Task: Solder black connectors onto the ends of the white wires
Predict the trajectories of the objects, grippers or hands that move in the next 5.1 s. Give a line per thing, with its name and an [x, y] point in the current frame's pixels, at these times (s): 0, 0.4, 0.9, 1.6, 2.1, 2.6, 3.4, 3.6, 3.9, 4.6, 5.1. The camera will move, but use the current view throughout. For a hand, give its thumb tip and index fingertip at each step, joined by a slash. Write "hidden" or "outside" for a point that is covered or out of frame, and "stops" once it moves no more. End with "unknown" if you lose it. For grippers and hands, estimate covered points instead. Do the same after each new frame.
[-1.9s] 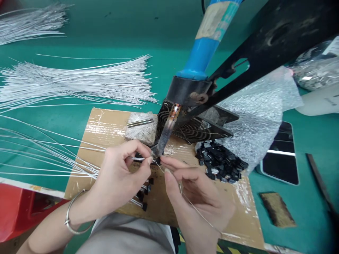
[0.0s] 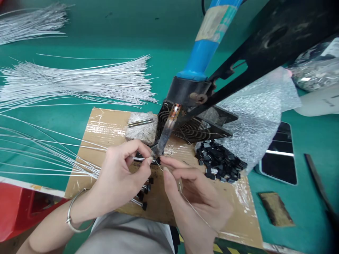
white wire pair with black connector: [85, 144] [84, 144] [85, 144] [85, 144] [85, 143] [84, 144] [84, 144] [84, 144] [83, 144] [84, 146] [82, 153]
left hand: [146, 158]/[149, 164] [147, 160]/[149, 164] [147, 160]/[149, 165] [147, 160]/[149, 166] [146, 160]/[149, 165] [146, 160]/[149, 166] [146, 161]/[149, 167] [147, 160]/[149, 166] [146, 161]/[149, 166] [146, 163]/[147, 167] [142, 170]/[142, 177]
right hand: [165, 169]/[166, 180] [164, 170]/[166, 180] [163, 171]/[165, 179] [164, 170]/[166, 180] [162, 171]/[164, 179] [161, 171]/[163, 178] [160, 171]/[162, 177] [161, 171]/[162, 176] [160, 172]/[161, 176] [163, 170]/[165, 175] [158, 169]/[155, 180]

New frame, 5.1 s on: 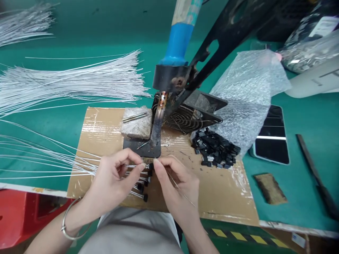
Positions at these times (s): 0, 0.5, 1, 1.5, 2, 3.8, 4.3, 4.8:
white wire pair with black connector: [79, 153] [80, 155] [80, 156] [79, 158] [78, 159] [77, 163] stops
thin silver solder wire: [177, 186] [177, 187] [225, 174] [228, 177] [234, 180] hidden [223, 172] [199, 192]
left hand: [140, 164]/[140, 171] [139, 164]/[138, 171] [137, 164]/[137, 171] [136, 164]/[136, 171] [137, 166]/[137, 173] [82, 89]/[82, 96] [89, 88]/[89, 93] [65, 157]/[58, 164]
right hand: [155, 161]/[152, 172] [155, 161]/[153, 172] [253, 167]/[202, 158] [255, 171]/[207, 156] [275, 179]/[213, 162] unknown

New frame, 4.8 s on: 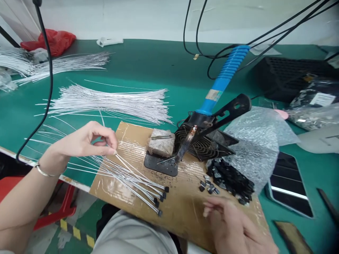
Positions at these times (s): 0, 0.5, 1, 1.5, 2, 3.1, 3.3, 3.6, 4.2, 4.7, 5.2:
thin silver solder wire: [217, 215] [187, 218] [192, 218] [196, 215] [195, 211] [195, 198] [193, 197] [195, 201] [192, 200] stops
white wire pair: [110, 141] [120, 154] [120, 156] [120, 154] [121, 168] [119, 161] stops
left hand: [118, 152]/[113, 156] [135, 172]/[130, 175] [134, 170]/[130, 174] [123, 145]/[110, 154] [102, 138]/[100, 136] [167, 183]/[163, 191] [170, 185]/[164, 193] [169, 184]/[164, 194] [169, 186]/[165, 195] [168, 186]/[165, 196] [168, 188]/[166, 198]
right hand: [216, 205]/[202, 205] [163, 198]/[163, 210] [168, 195]/[167, 205] [175, 198]/[173, 208] [176, 197]/[176, 208] [203, 192]/[180, 191] [186, 187]/[174, 186] [180, 189]/[173, 183] [176, 190]/[173, 190] [176, 190]/[174, 192] [177, 190]/[175, 194]

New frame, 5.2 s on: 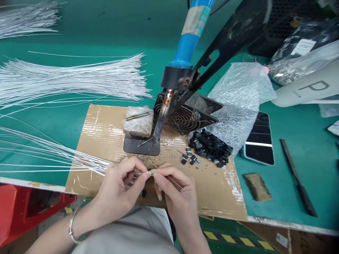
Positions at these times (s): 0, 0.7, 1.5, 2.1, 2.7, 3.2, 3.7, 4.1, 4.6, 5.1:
right hand: [155, 173]/[153, 177] [157, 175]/[153, 179] [158, 171]/[155, 181] [156, 172]/[154, 180] [157, 170]/[154, 177] [157, 171]/[152, 167] [154, 171]/[151, 172] [156, 172]/[153, 176] [156, 171]/[152, 175] [158, 172]/[155, 179]

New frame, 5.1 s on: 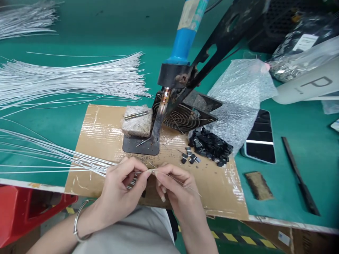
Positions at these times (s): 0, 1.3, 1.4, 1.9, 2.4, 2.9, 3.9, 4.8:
thin silver solder wire: [175, 179] [174, 183] [180, 185] [204, 195] [208, 186] [197, 184] [178, 179] [178, 171]
white wire pair: [83, 157] [84, 157] [83, 157] [84, 158] [84, 157] [84, 156] [86, 150] [83, 145]
small black connector: [183, 160] [183, 160] [183, 160] [184, 160] [185, 164] [171, 166] [152, 166] [152, 159]
left hand: [145, 170]/[146, 179] [144, 167]/[145, 176] [143, 166]/[144, 174] [144, 166]/[146, 170] [143, 165]/[145, 170] [142, 163]/[144, 169] [146, 164]/[147, 171] [144, 158]/[145, 164]
right hand: [157, 172]/[154, 178] [161, 168]/[151, 171] [187, 166]/[161, 168] [186, 160]/[184, 159] [186, 161]/[184, 159] [172, 161]/[171, 161] [155, 160]/[154, 165] [177, 161]/[169, 150]

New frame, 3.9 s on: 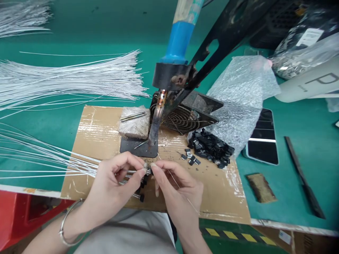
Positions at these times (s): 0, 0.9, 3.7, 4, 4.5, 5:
thin silver solder wire: [177, 185] [176, 176] hidden hidden [176, 185] [178, 183]
white wire pair: [79, 155] [77, 150] hidden [77, 151] [74, 148] [75, 144]
small black connector: [149, 171] [150, 163] hidden [149, 160] [148, 158] [149, 154]
left hand: [143, 169]/[144, 176] [141, 162]/[142, 168] unknown
right hand: [152, 164]/[151, 169] [176, 165]/[167, 153] [226, 180]/[210, 166] [218, 179]/[205, 168] [171, 170]/[166, 178] [163, 163]/[165, 176]

